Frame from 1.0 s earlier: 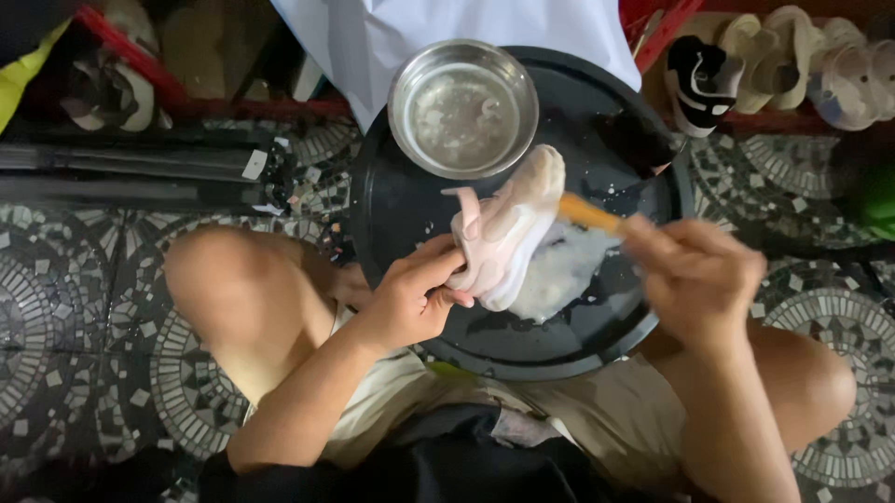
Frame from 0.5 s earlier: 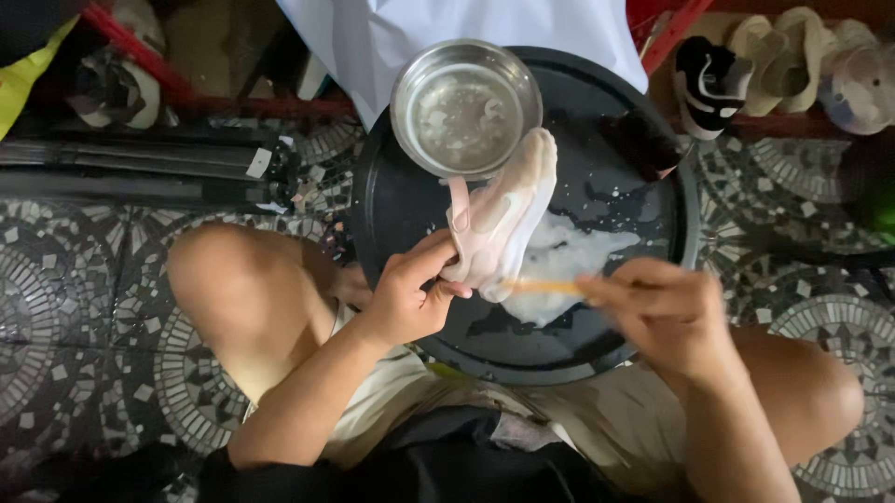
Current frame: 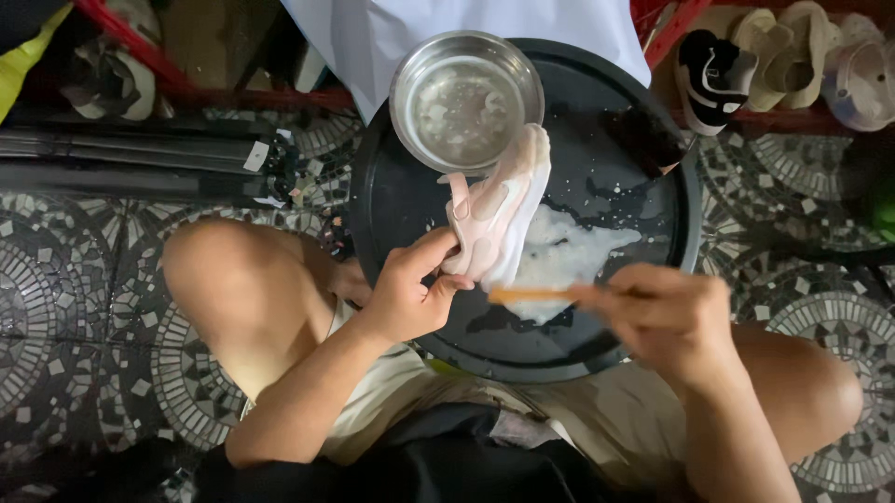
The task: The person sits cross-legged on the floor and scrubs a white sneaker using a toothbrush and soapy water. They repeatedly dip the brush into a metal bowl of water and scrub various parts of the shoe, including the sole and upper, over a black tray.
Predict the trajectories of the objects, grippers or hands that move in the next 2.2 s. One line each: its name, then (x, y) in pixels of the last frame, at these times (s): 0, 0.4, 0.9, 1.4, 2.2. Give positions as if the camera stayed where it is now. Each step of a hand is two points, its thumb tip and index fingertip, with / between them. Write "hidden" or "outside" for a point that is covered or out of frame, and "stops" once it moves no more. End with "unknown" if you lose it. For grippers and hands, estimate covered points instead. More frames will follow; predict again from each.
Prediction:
small pinkish-white sneaker: (499, 211) (493, 205) (521, 224) (520, 215) (523, 215)
orange toothbrush: (548, 295) (554, 272) (561, 278) (567, 264) (574, 254)
left hand: (472, 270)/(478, 240) (472, 267)/(481, 228) (492, 292)/(497, 262) (459, 268)/(489, 266) (454, 260)/(468, 272)
right hand: (585, 301)/(578, 292) (600, 273)/(587, 276) (608, 286)/(607, 295) (605, 276)/(597, 263) (619, 274)/(609, 264)

